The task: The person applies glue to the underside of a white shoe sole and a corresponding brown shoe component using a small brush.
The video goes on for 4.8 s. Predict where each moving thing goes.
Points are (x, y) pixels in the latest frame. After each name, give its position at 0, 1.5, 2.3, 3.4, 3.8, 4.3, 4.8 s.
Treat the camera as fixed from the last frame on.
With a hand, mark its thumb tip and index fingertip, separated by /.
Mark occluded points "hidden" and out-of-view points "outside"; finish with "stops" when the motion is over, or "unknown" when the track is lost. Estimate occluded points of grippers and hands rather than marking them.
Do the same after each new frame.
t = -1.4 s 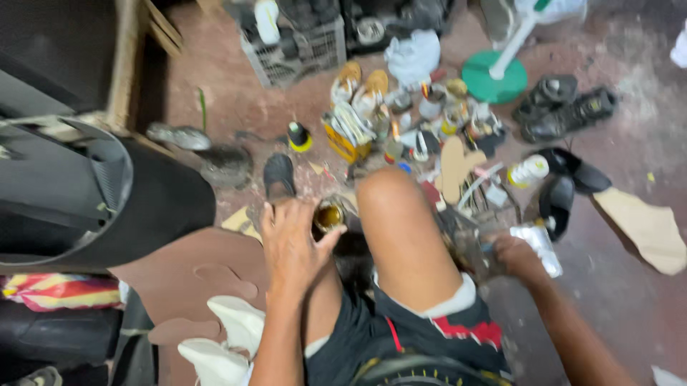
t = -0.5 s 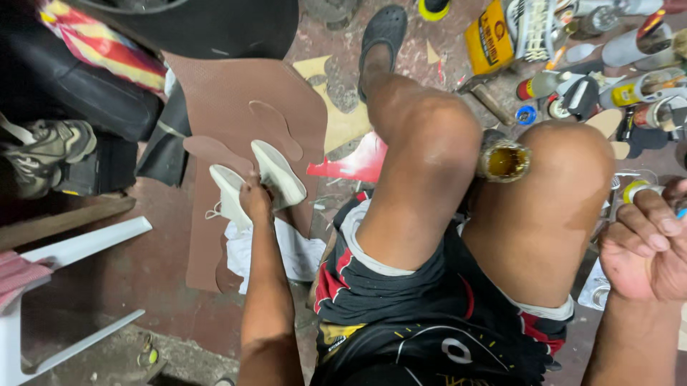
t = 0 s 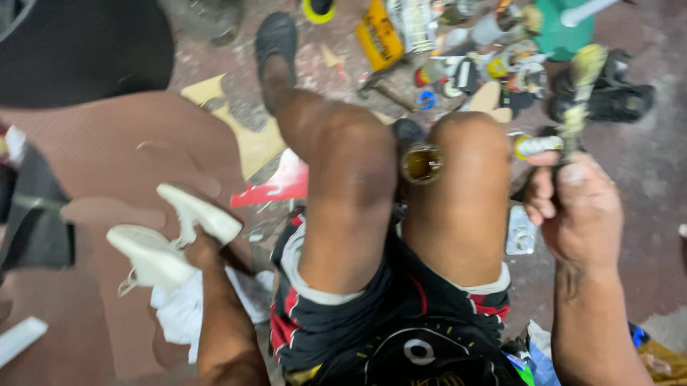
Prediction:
white sneaker: (200, 216) (235, 155) (366, 176) (352, 200) (358, 201) stops
small glue brush: (573, 120) (510, 173) outside (460, 170) (425, 194) (460, 162) (415, 213)
left hand: (194, 215)/(200, 234) (228, 202)/(235, 158) (324, 206)/(334, 147) (313, 211)/(332, 171) (319, 213)/(333, 170) stops
right hand: (575, 172)/(548, 170) (562, 166)/(535, 163) outside/(665, 227) (494, 200)/(490, 165) (469, 213)/(451, 186) (513, 177)/(500, 152) (470, 217)/(442, 195)

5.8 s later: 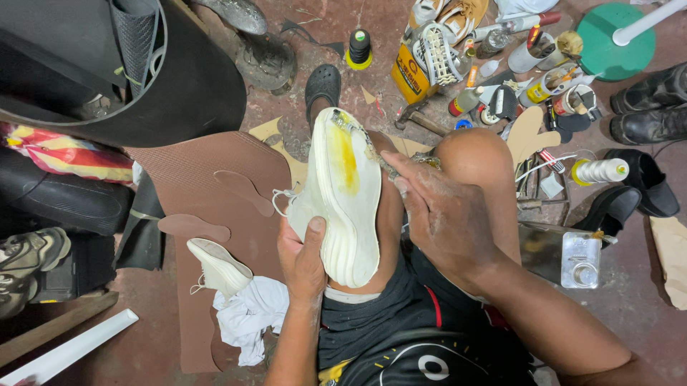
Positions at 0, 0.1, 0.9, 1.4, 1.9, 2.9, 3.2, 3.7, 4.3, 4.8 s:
white sneaker: (339, 197) (339, 198) (335, 192) (330, 192) (332, 190) (333, 181) (335, 185) (336, 184) stops
small glue brush: (374, 152) (375, 159) (354, 191) (378, 177) (361, 190) (367, 212) (373, 190) (359, 193) (371, 222) (369, 245)
left hand: (318, 218)/(311, 196) (318, 217)/(311, 196) (309, 209)/(314, 189) (298, 207)/(315, 183) (297, 206)/(313, 184) (297, 195)/(319, 178) (299, 197)/(320, 178) (302, 196)/(318, 178) (298, 196)/(315, 178) (299, 196)/(313, 176)
right hand: (401, 185)/(388, 155) (398, 191)/(385, 159) (386, 237)/(369, 199) (409, 214)/(392, 179) (399, 228)/(377, 193) (416, 249)/(388, 215) (414, 225)/(391, 189) (397, 226)/(374, 193) (413, 255)/(389, 222) (421, 283)/(386, 249)

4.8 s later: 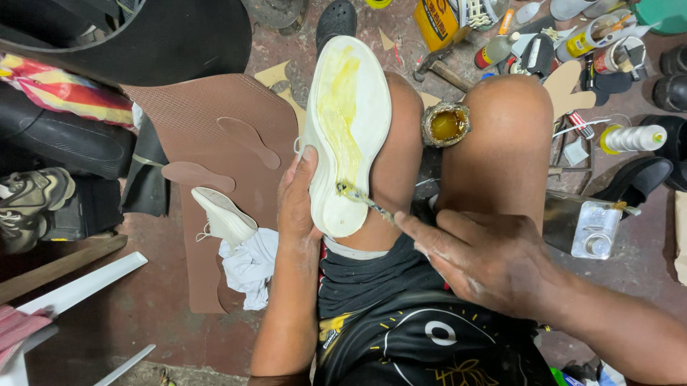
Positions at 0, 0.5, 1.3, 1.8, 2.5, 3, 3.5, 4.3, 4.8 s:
white sneaker: (346, 136) (331, 123) (313, 109) (311, 105) (302, 104) (316, 106) (310, 106) (321, 108) (273, 99)
small glue brush: (381, 210) (389, 174) (391, 174) (379, 169) (381, 203) (372, 194) (372, 193) (381, 155) (449, 135)
left hand: (308, 152)/(324, 131) (299, 145)/(314, 123) (287, 138)/(300, 112) (289, 134)/(296, 112) (277, 131)/(289, 106) (286, 131)/(304, 110) (283, 133)/(295, 107) (290, 135)/(307, 112) (251, 146)/(281, 110)
right hand: (434, 254)/(400, 216) (433, 218)/(414, 179) (431, 215)/(415, 182) (411, 211)/(399, 174) (425, 241)/(402, 207) (418, 227)/(394, 193) (407, 232)/(391, 197) (417, 198)/(399, 165) (485, 201)/(466, 147)

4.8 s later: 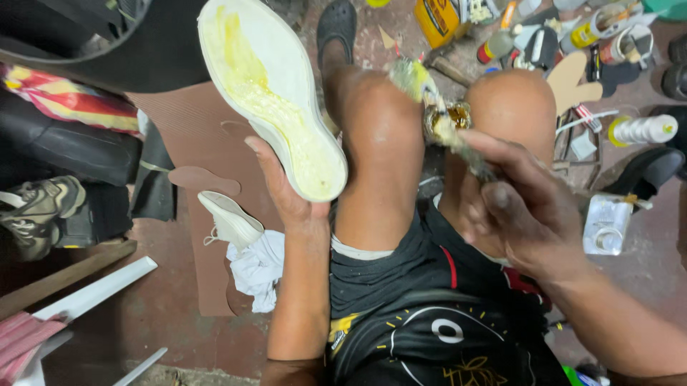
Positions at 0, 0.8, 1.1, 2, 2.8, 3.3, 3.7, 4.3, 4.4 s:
white sneaker: (274, 99) (259, 135) (275, 190) (347, 194) (313, 208) (335, 193) (347, 181) (367, 188) (366, 189)
small glue brush: (445, 129) (368, 91) (374, 57) (264, 65) (508, 167) (499, 150) (581, 212) (430, 169) (421, 181)
left hand: (252, 145)/(282, 109) (286, 202)/(283, 118) (299, 196)/(319, 137) (316, 160)/(332, 156) (272, 172)/(314, 147) (288, 156)/(329, 135) (301, 148)/(330, 118) (324, 162)/(350, 119) (324, 161)/(349, 119)
right hand: (483, 192)/(463, 140) (380, 123)/(367, 88) (391, 105)/(380, 66) (303, 80)/(281, 63) (537, 192)/(533, 166) (507, 157)/(506, 143) (656, 214)/(608, 197) (465, 199)/(459, 164) (458, 208)/(450, 174)

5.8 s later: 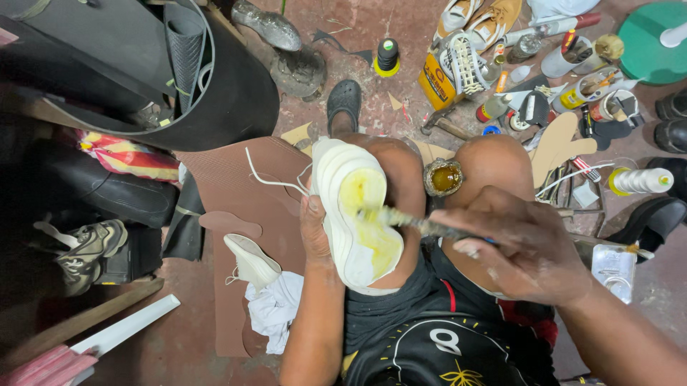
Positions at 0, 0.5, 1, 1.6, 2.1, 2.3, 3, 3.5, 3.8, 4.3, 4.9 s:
white sneaker: (356, 214) (354, 206) (349, 199) (344, 192) (347, 198) (343, 194) (334, 177) (339, 172) (331, 166) (331, 161) (335, 160)
small glue brush: (427, 225) (386, 186) (378, 190) (383, 211) (364, 169) (351, 167) (369, 188) (362, 170) (363, 206) (366, 214) (369, 199)
left hand: (315, 199)/(335, 157) (309, 186)/(330, 155) (306, 180)/(324, 151) (298, 168)/(330, 148) (298, 177)/(330, 152) (291, 174)/(324, 148) (283, 161)/(316, 133) (289, 151)/(319, 126) (280, 151)/(312, 126) stops
right hand: (456, 241)/(440, 209) (427, 221)/(408, 189) (411, 229)/(393, 197) (429, 245)/(407, 217) (400, 199)/(384, 169) (381, 201)/(362, 168) (401, 222)/(379, 190) (393, 205)/(370, 172) (397, 234)/(373, 203) (404, 242)/(378, 213) (398, 237)/(377, 202)

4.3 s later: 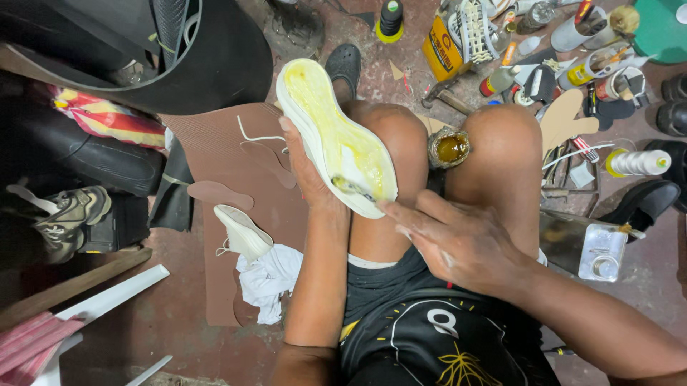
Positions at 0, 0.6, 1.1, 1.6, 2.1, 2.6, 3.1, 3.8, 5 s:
white sneaker: (335, 138) (340, 138) (338, 144) (320, 153) (338, 130) (345, 126) (347, 122) (343, 126) (338, 129)
small glue brush: (370, 197) (375, 181) (437, 195) (445, 149) (558, 187) (396, 156) (387, 167) (389, 188) (400, 205)
left hand: (282, 125)/(312, 98) (285, 126)/(312, 98) (286, 132)/(320, 105) (274, 138)/(305, 111) (290, 115)/(328, 90) (299, 115)/(324, 89) (301, 110)/(325, 92) (296, 114)/(327, 93) (296, 111)/(330, 93)
right hand: (408, 228)/(383, 197) (402, 223)/(383, 185) (475, 234)/(454, 200) (458, 156)/(475, 156) (600, 193)/(560, 183) (419, 188)/(406, 155) (412, 205)/(398, 171) (415, 225)/(401, 193) (437, 238)/(415, 209)

